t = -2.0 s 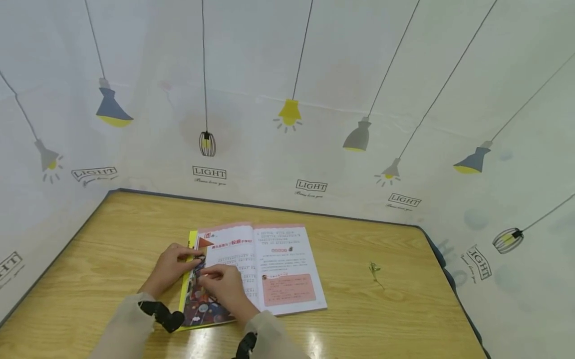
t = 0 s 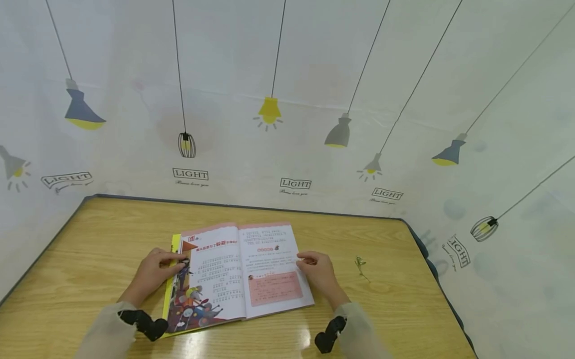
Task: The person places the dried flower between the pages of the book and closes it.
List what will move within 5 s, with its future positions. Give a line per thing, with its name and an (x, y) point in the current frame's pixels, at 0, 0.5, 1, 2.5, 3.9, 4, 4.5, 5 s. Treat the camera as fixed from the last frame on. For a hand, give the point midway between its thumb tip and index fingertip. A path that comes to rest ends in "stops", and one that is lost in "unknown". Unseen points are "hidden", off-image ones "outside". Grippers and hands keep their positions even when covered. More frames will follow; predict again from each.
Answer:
dried flower sprig: (360, 267) (360, 267) (360, 267) (362, 266) (338, 252) (332, 251) (309, 250) (284, 253)
right hand: (298, 256) (324, 259) (348, 264) (361, 271) (339, 260) (335, 260) (313, 258) (291, 260)

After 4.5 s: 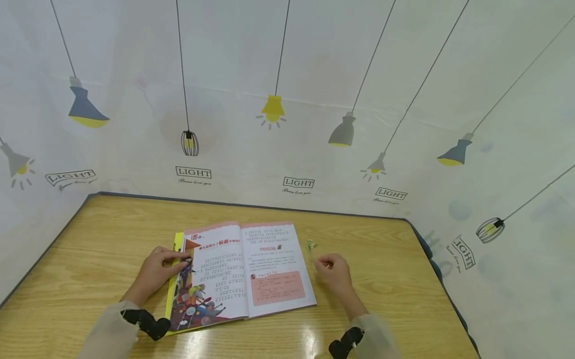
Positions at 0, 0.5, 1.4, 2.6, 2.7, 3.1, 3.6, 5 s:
dried flower sprig: (312, 249) (287, 252) (274, 257) stops
left hand: (194, 252) (194, 253) (194, 253) (194, 253) (194, 253) (194, 253) (192, 255) (185, 259)
right hand: (316, 258) (293, 260) (279, 264) (303, 249) stops

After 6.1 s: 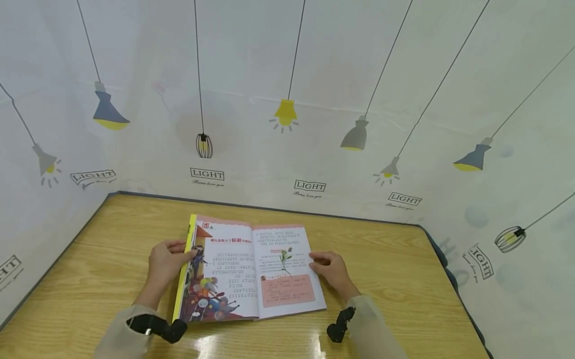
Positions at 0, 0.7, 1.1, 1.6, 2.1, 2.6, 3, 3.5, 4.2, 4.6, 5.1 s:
yellow illustrated book: (255, 270) (256, 269) (257, 267) (260, 266) (265, 266) (270, 265) (276, 267) (280, 269) (282, 270) stops
left hand: (197, 243) (207, 231) (215, 226) (227, 222) (238, 220) (251, 218) (259, 218) (268, 218) (276, 219) (283, 220) (290, 223)

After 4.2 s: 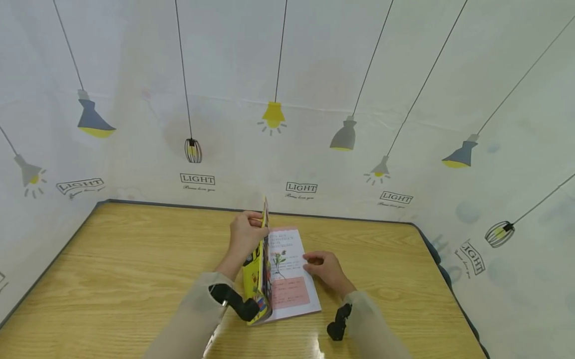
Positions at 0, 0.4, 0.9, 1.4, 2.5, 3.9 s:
left hand: (268, 222) (275, 223) (281, 225) (285, 227) (292, 240) (265, 266)
right hand: (304, 257) (304, 257) (307, 250) (298, 214) (292, 215) (299, 234)

